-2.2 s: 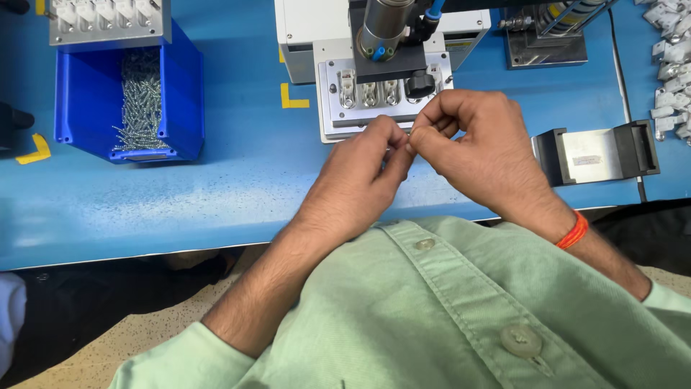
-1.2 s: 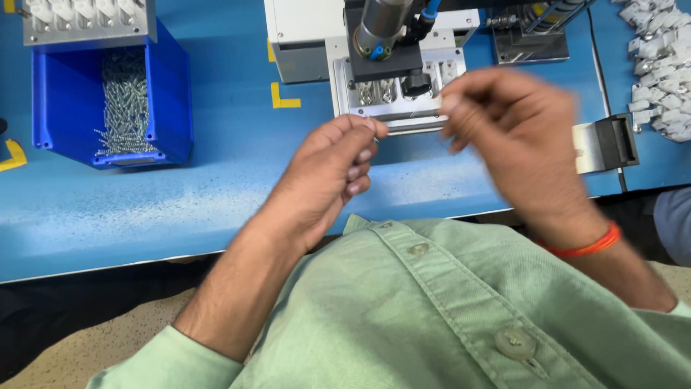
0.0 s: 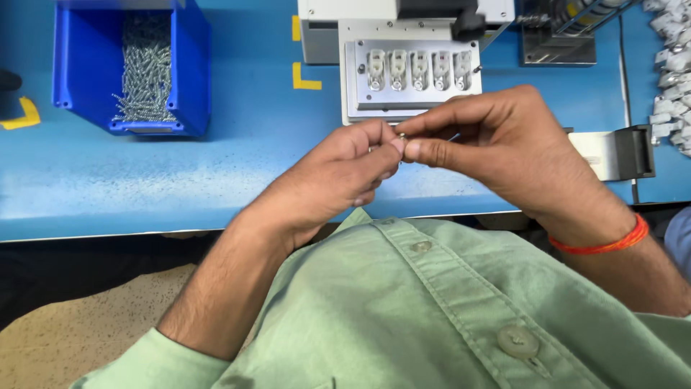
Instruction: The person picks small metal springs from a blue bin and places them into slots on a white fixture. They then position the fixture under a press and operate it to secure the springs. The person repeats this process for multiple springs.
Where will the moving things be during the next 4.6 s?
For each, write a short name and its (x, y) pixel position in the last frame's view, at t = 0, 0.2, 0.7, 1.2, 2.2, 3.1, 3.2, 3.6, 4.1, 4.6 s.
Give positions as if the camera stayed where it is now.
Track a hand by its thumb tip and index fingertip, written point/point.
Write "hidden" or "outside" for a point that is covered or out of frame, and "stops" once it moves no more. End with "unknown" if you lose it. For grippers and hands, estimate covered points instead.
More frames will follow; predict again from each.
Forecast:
handful of small metal springs: (397, 142) (381, 142) (272, 187) (265, 183) (343, 122) (311, 138) (311, 137) (310, 138) (345, 113) (351, 122)
small metal spring: (403, 137) (386, 139) (362, 47) (361, 58) (361, 59) (391, 56) (389, 54) (385, 65) hidden hidden
small metal spring: hidden hidden hidden hidden hidden hidden hidden hidden (355, 108) (410, 48)
left hand: (404, 141)/(401, 163) (386, 147)/(378, 168) (281, 174)/(293, 157) (273, 176)/(286, 160) (345, 134)/(368, 81) (312, 131)/(322, 99) (311, 131)/(321, 98) (307, 130)/(317, 98) (344, 97)/(356, 69) (370, 131)/(381, 90)
right hand: (413, 150)/(404, 130) (394, 147)/(383, 130) (375, 39)/(375, 34) (370, 54)/(380, 48) (371, 59)/(372, 50) (409, 55)/(409, 50) (411, 57)/(410, 51) (396, 67)/(397, 51) (359, 121)/(360, 95) (425, 45)/(423, 34)

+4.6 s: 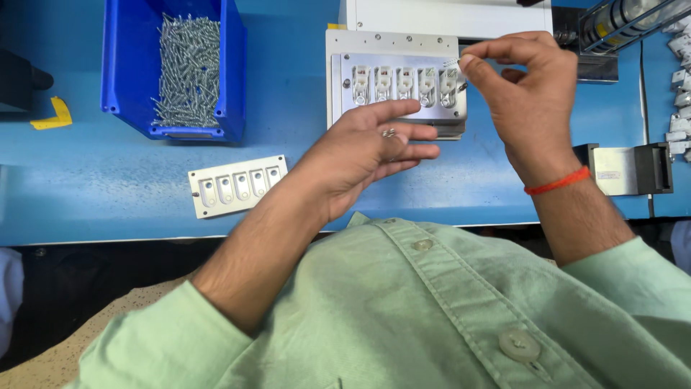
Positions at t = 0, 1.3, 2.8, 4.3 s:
handful of small metal springs: (389, 133) (391, 150) (377, 112) (349, 111)
left hand: (409, 144)/(418, 103) (396, 148)/(415, 124) (381, 114)/(390, 118) (347, 106)/(350, 102)
right hand: (467, 62)/(465, 51) (429, 78)/(433, 70) (412, 110)/(416, 99) (395, 83)/(397, 74)

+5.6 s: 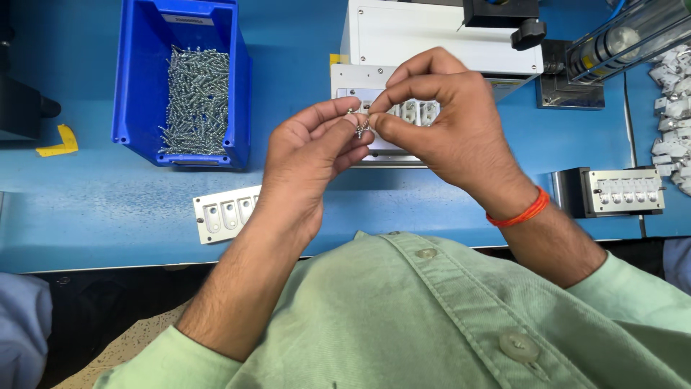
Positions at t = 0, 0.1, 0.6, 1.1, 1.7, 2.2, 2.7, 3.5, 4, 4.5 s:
metal fixture loaded with white parts: (402, 115) (402, 115) (402, 115) (401, 118) (290, 66) (182, 67) (195, 67) stops
empty five-slot metal fixture: (231, 214) (231, 214) (231, 214) (231, 214) (231, 214) (231, 214) (214, 210) (543, 128) (600, 118) (616, 122)
metal fixture loaded with white parts: (626, 191) (626, 191) (626, 191) (626, 191) (626, 191) (626, 191) (626, 191) (626, 191) (626, 191) (642, 169)
handful of small metal springs: (360, 123) (359, 120) (253, 102) hidden hidden hidden hidden hidden hidden hidden
left hand: (354, 115)/(360, 104) (356, 111)/(359, 96) (257, 102)/(247, 84) (202, 107)/(167, 81) (181, 244)/(180, 230) (170, 238)/(166, 223) (215, 220)/(187, 196) (329, 205)/(326, 192) (352, 185)/(338, 169) (343, 129)/(337, 129)
right hand: (380, 119)/(377, 109) (380, 121)/(377, 118) (381, 106)/(387, 104) (408, 161)/(397, 88) (313, 119)/(301, 47) (202, 105)/(189, 47) unknown

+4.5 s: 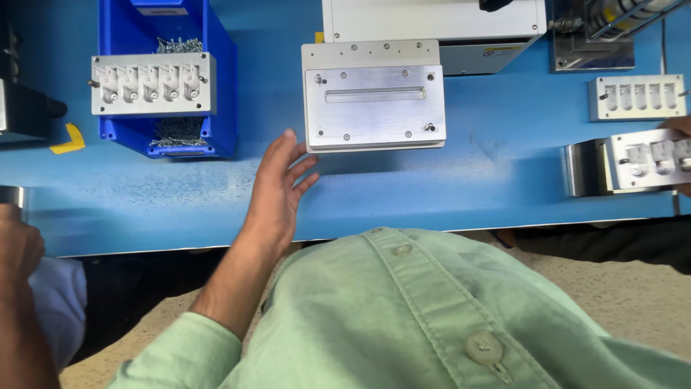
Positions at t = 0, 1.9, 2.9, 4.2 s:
metal fixture loaded with white parts: (654, 159) (381, 107) stops
left hand: (287, 138)/(296, 132) (183, 152)/(202, 159) (224, 122)/(198, 111) (235, 290)/(256, 290)
right hand: (635, 150)/(641, 87) outside (431, 191)/(421, 179) (260, 230)/(211, 200)

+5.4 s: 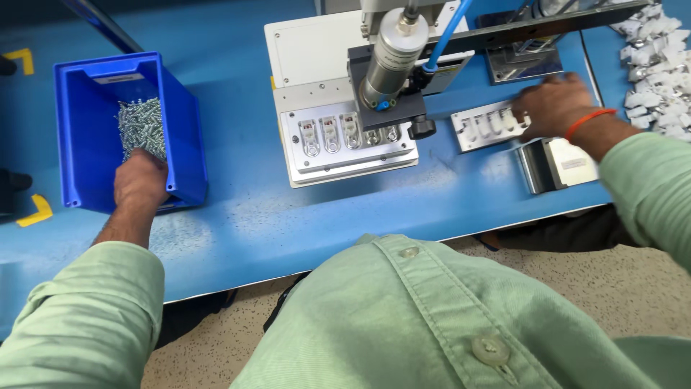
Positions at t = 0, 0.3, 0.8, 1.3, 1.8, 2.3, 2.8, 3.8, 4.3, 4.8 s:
empty five-slot metal fixture: (492, 124) (537, 112) (540, 120) stops
handful of small metal springs: hidden hidden hidden (338, 184) (317, 220) (329, 196) (348, 182) (318, 186) (321, 199) (323, 210)
left hand: (167, 163)/(151, 165) (157, 158)/(148, 159) (151, 139)/(151, 135) (377, 172)/(385, 140) (329, 218)/(333, 198) (340, 198)/(335, 168) (377, 179)/(371, 151) (371, 179)/(365, 166) (382, 173)/(385, 166) (325, 213)/(331, 196)
right hand: (520, 142)/(520, 120) (575, 116)/(568, 100) (471, 169)/(471, 158) (390, 179)/(379, 162) (423, 107)/(425, 95) (433, 119)/(433, 101) (395, 174)/(390, 161) (443, 133)/(442, 116) (464, 133)/(460, 126) (426, 111)/(425, 105)

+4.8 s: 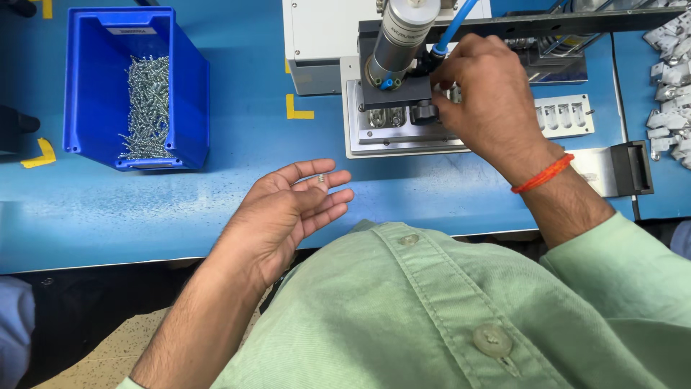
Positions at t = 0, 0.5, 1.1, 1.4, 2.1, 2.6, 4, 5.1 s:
metal fixture loaded with white parts: (410, 112) (410, 112) (410, 112) (410, 112) (410, 112) (410, 112) (342, 113) (98, 66)
handful of small metal springs: (322, 182) (351, 156) (357, 182) (324, 161) (265, 146) (287, 145) hidden hidden
small metal spring: hidden hidden hidden (335, 174) (323, 98) hidden hidden hidden
left hand: (323, 184)/(332, 170) (346, 165)/(356, 158) (343, 180)/(358, 175) (323, 166)/(335, 164) (263, 147)/(288, 152) (279, 147)/(298, 152) (224, 208)/(237, 211) (161, 208)/(168, 211)
right hand: (438, 93)/(438, 87) (416, 135)/(414, 109) (361, 184)/(360, 171) (349, 173)/(347, 158) (331, 97)/(334, 90) (310, 126)/(307, 103) (358, 153)/(338, 77) (143, 100)/(128, 43)

